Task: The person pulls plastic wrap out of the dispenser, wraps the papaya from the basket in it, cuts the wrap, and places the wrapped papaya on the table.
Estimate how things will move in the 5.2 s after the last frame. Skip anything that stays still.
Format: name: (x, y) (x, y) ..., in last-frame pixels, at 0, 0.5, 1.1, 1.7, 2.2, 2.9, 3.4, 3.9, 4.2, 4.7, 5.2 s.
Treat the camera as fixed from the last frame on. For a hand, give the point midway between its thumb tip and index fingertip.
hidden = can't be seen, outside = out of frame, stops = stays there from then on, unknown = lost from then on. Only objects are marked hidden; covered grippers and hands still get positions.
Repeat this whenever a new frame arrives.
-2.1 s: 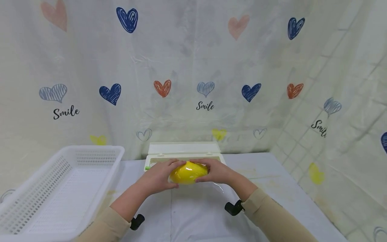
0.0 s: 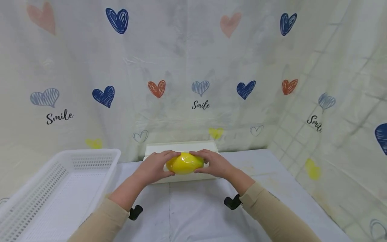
yellow papaya: (185, 163) (185, 155) (184, 146) (185, 142) (185, 139) (186, 133) (186, 152) (187, 187) (187, 196) stops
clear plastic wrap sheet: (185, 163) (185, 157) (183, 149) (184, 148) (185, 145) (186, 139) (187, 159) (186, 193) (187, 198) stops
left hand: (182, 166) (182, 158) (182, 148) (183, 145) (183, 140) (183, 134) (183, 153) (185, 187) (186, 197) stops
right hand: (197, 163) (197, 155) (196, 146) (196, 142) (197, 138) (198, 132) (199, 150) (199, 184) (198, 194) stops

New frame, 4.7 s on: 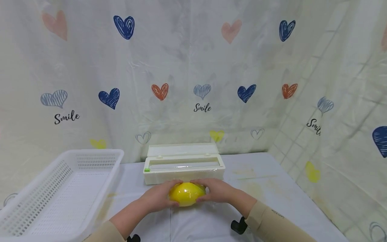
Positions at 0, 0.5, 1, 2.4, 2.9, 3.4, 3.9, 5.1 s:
clear plastic wrap sheet: (187, 191) (186, 192) (177, 187) stops
left hand: (185, 194) (184, 196) (178, 188) (154, 168) stops
right hand: (198, 193) (199, 193) (198, 191) (152, 169) (152, 170) (155, 170) (171, 170) (210, 169)

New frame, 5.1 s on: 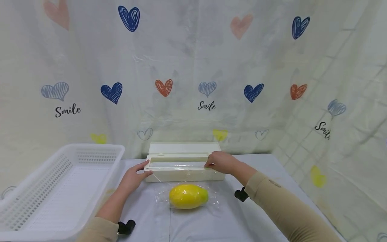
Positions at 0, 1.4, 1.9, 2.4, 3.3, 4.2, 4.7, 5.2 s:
left hand: (155, 166) (155, 166) (155, 169) (156, 177) (156, 190) (155, 191) (153, 188) (154, 181)
right hand: (212, 170) (222, 170) (222, 172) (225, 177) (231, 191) (227, 199) (228, 191) (225, 188)

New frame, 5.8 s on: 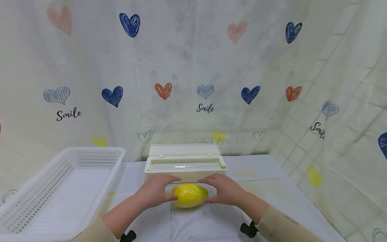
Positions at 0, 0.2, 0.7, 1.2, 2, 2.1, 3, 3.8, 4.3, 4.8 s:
yellow papaya: (189, 196) (189, 195) (189, 195) (187, 202) (187, 203) (187, 203) (188, 206) stops
clear plastic wrap sheet: (189, 196) (189, 195) (189, 195) (187, 203) (185, 204) (185, 204) (186, 208) (189, 209) stops
left hand: (184, 191) (187, 193) (189, 196) (187, 205) (181, 189) (181, 190) (185, 200) (185, 206) stops
right hand: (206, 194) (203, 194) (202, 195) (200, 201) (200, 200) (201, 199) (201, 200) (205, 197) (201, 203) (198, 199)

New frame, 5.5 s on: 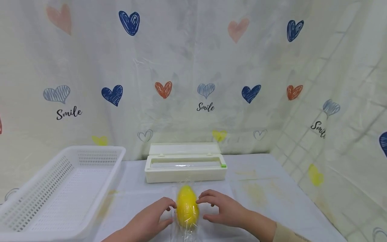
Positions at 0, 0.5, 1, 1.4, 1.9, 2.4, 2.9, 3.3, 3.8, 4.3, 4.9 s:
left hand: (181, 218) (185, 240) (187, 230) (191, 224) (195, 216) (194, 203) (198, 203) (197, 200) (193, 196) (193, 199) (191, 201)
right hand: (204, 212) (202, 237) (203, 228) (205, 214) (204, 210) (204, 204) (205, 200) (203, 200) (202, 203) (204, 198) (199, 191)

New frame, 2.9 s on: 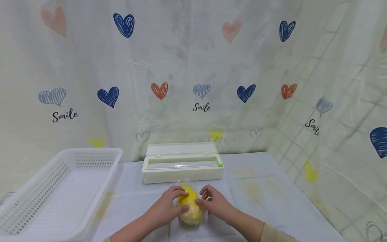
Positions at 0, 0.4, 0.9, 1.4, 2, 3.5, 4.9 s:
left hand: (195, 202) (194, 200) (190, 196) (190, 198) (188, 201) (176, 196) (182, 199)
right hand: (202, 199) (200, 199) (199, 202) (201, 197) (196, 190) (198, 201) (195, 196)

